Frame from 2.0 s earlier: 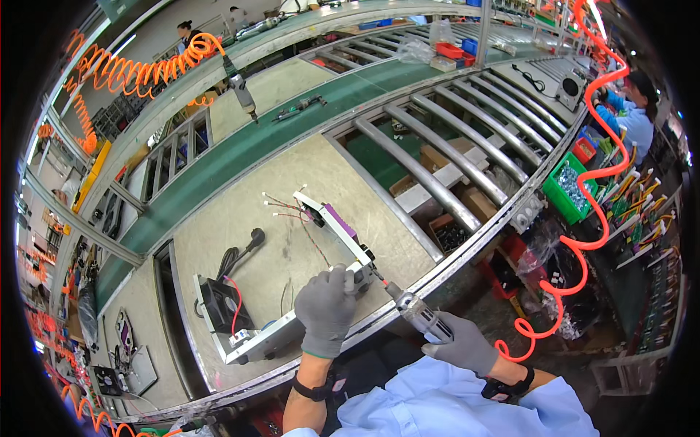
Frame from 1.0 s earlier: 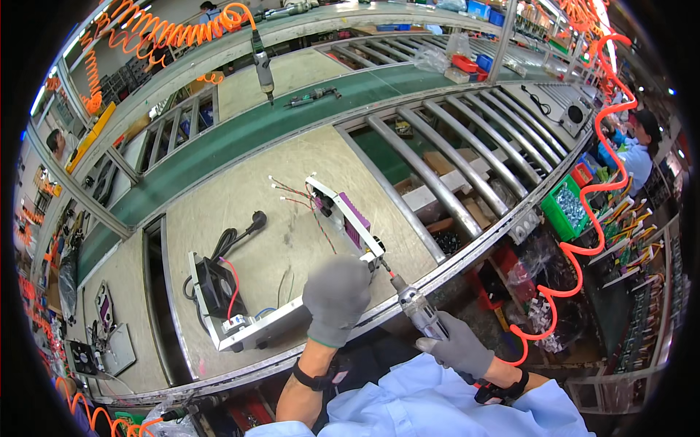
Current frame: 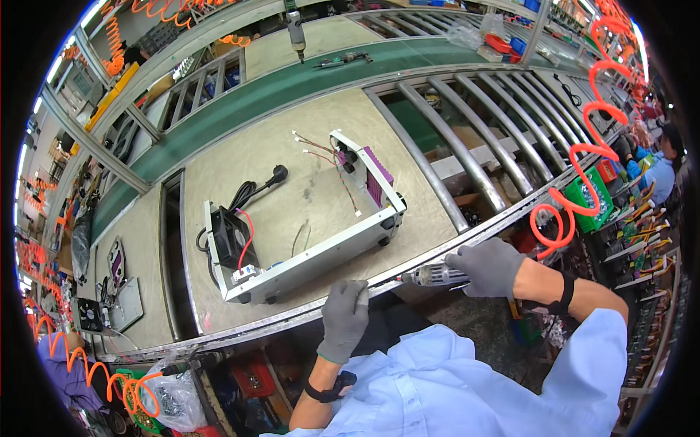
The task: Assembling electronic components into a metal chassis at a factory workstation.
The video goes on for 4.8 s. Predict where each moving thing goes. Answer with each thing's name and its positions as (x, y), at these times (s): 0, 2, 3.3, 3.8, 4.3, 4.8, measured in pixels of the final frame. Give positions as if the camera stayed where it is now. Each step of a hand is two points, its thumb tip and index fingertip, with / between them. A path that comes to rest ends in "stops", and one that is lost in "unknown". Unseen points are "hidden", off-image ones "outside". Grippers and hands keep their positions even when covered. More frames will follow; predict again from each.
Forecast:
silver pneumatic screwdriver with red hose: (437, 275) (432, 281) (431, 306) (433, 310) (434, 289) (424, 285)
left hand: (364, 291)/(364, 284) (370, 227)/(359, 221) (390, 257)/(392, 263) (388, 263)/(391, 267) (398, 266)/(394, 255) (371, 231)/(355, 237)
right hand: (471, 287)/(458, 263) (432, 310)/(437, 293) (435, 340)/(443, 307) (437, 345)/(440, 319) (433, 321)/(435, 310) (423, 313)/(426, 302)

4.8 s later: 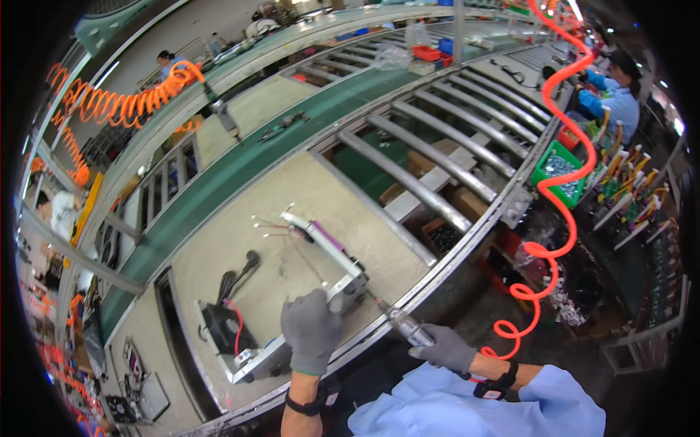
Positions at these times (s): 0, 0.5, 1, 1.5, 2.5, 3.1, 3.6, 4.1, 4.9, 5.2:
grey metal chassis with fan and purple panel: (287, 333) (301, 307) (290, 333) (311, 318) (293, 326) (294, 306) (290, 317) stops
silver pneumatic screwdriver with red hose: (408, 327) (403, 326) (402, 326) (468, 321) hidden hidden hidden hidden hidden hidden
left hand: (338, 298)/(325, 307) (337, 293)/(320, 306) (337, 294)/(323, 305) (298, 343)/(282, 335) (316, 353)/(303, 337) (317, 338)/(312, 327) (328, 389)/(304, 384) outside outside outside
right hand: (413, 353)/(416, 341) (405, 349)/(406, 332) (405, 351)/(407, 339) (488, 335)/(484, 314) (534, 208)/(535, 204) (527, 206)/(526, 192) (455, 240)/(454, 220) (348, 256)/(348, 229) (347, 216)/(350, 194) (369, 233)/(367, 209)

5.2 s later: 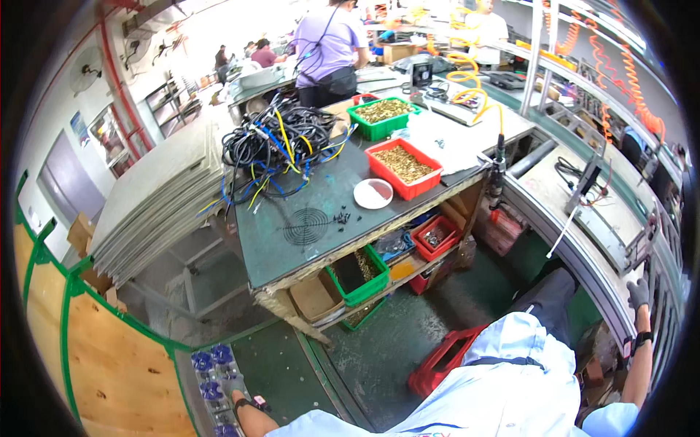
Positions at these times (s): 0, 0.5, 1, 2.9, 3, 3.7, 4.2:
circuit board with blue capacitors: hidden hidden (390, 302) (591, 222) (592, 225) (600, 250) (606, 256)
circuit board with blue capacitors: hidden hidden (427, 342) (435, 204) (405, 212) (395, 214) hidden
left hand: (236, 376)/(218, 376) (251, 365)/(244, 365) (396, 344)/(385, 333) (404, 236)/(375, 208) (373, 232)/(341, 209) (479, 236)/(479, 226) (601, 254)/(599, 251)
right hand: (631, 283)/(637, 280) (610, 267)/(614, 258) (591, 253)/(592, 238) (594, 210)/(592, 197) (598, 212)/(595, 201) (604, 251)/(613, 233) (610, 259)/(623, 248)

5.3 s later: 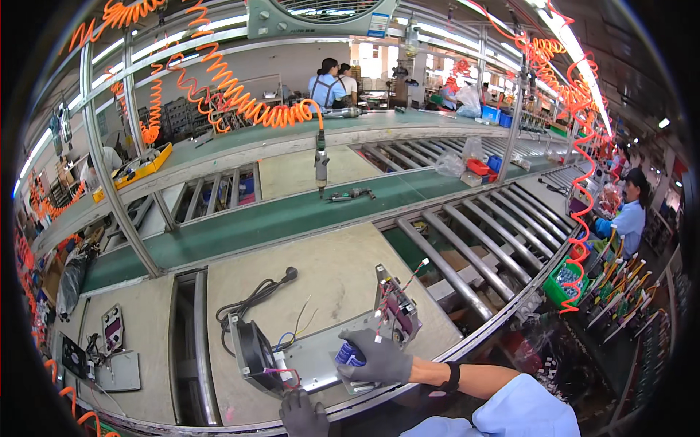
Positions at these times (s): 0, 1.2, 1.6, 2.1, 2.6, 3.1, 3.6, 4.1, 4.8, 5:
pneumatic screwdriver with green collar and orange hose: (320, 164) (320, 164) (320, 164) (320, 164) (320, 164) (323, 164) (315, 157) (372, 345) (399, 330) (378, 346)
circuit board with blue capacitors: (354, 363) (320, 356) (322, 354) stops
left hand: (319, 406)/(304, 393) (321, 402)/(310, 391) (319, 402)/(308, 390) (319, 402)/(307, 390) (320, 406)/(308, 394) (332, 413)/(321, 401) (322, 409)/(310, 397) outside/(287, 432) unknown
right hand: (344, 366)/(345, 337) (312, 358)/(305, 336) (311, 356)/(307, 333) outside (315, 332)/(318, 324) (311, 177)/(328, 175) (307, 163)/(315, 164) (374, 361)/(348, 328) (380, 342)/(375, 331) (376, 359)/(367, 352)

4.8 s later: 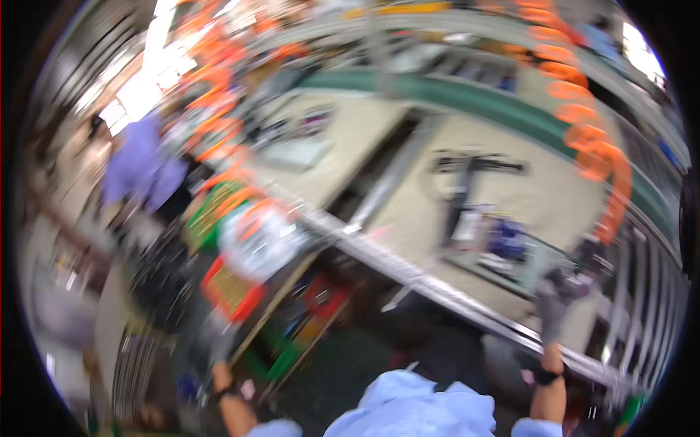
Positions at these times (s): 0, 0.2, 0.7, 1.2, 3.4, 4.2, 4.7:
pneumatic screwdriver with green collar and orange hose: (571, 282) (551, 273) (553, 287) (558, 291) (546, 287) (576, 264) (567, 246)
small round white dish of screws: (220, 323) (240, 327) (324, 337) (465, 328) (496, 310) stops
left hand: (245, 323)/(227, 310) (309, 314)/(286, 295) (354, 322)/(329, 298) (447, 341)/(443, 301) (494, 332)/(496, 303) stops
right hand: (546, 279)/(551, 267) (538, 286)/(535, 274) (562, 289)/(534, 276) (535, 288)/(540, 277) (519, 283)/(529, 274) (552, 256)/(562, 246) (544, 245)/(549, 238)

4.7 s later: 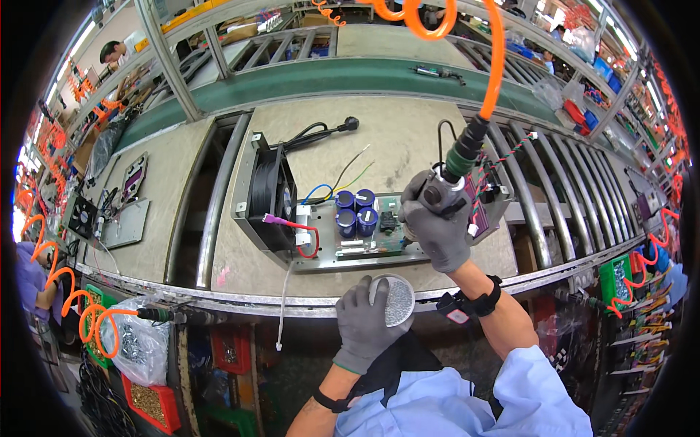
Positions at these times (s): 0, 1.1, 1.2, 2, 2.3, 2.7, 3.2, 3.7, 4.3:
pneumatic screwdriver with green collar and orange hose: (441, 193) (417, 234) (391, 212) (381, 207) (428, 244) (419, 249) (438, 153) (422, 142) (428, 243)
right hand: (409, 205)/(412, 194) (373, 248)/(374, 224) (349, 233)/(352, 214) (340, 223)/(343, 207) (387, 254)/(388, 236) (387, 255)/(389, 242) (409, 156)/(414, 144) (396, 146)/(402, 142) (386, 254)/(389, 233)

